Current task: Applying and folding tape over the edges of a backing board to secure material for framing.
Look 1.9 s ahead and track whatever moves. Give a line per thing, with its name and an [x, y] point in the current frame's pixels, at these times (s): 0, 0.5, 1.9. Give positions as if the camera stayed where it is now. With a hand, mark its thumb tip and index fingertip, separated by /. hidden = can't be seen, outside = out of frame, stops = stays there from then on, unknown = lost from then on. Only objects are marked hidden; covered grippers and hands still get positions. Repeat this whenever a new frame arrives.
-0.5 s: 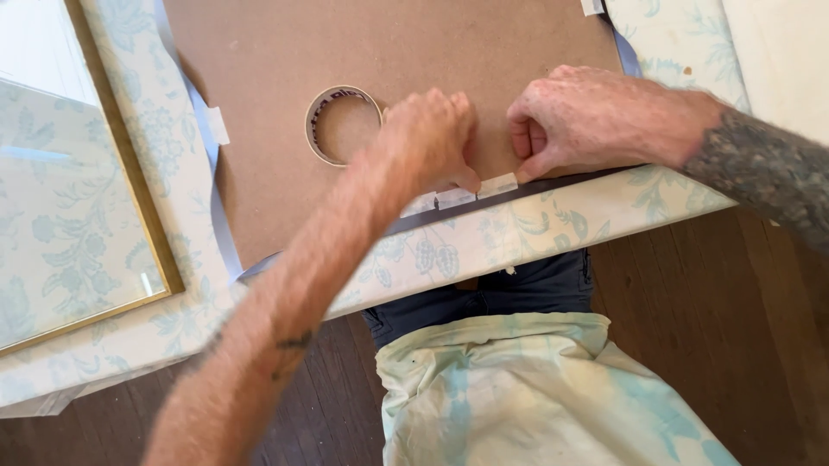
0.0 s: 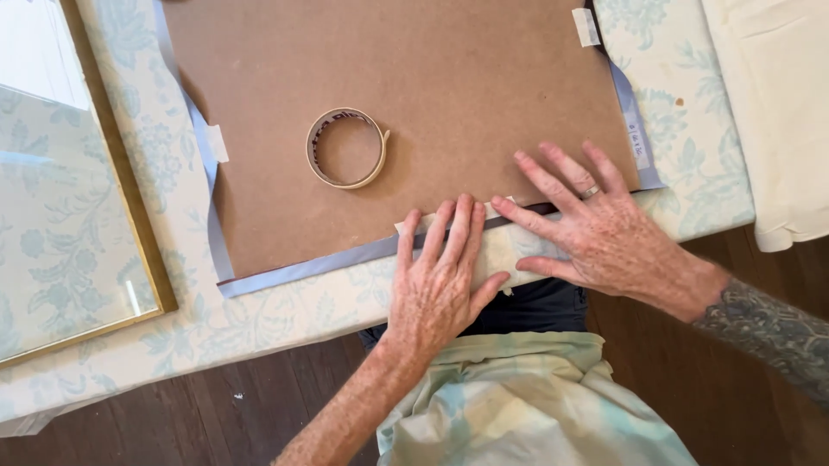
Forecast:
left hand: [508, 272]/[477, 205] [477, 278]/[456, 244] [498, 270]/[460, 223]
right hand: [517, 269]/[491, 198] [557, 203]/[530, 177] [525, 229]/[498, 183]

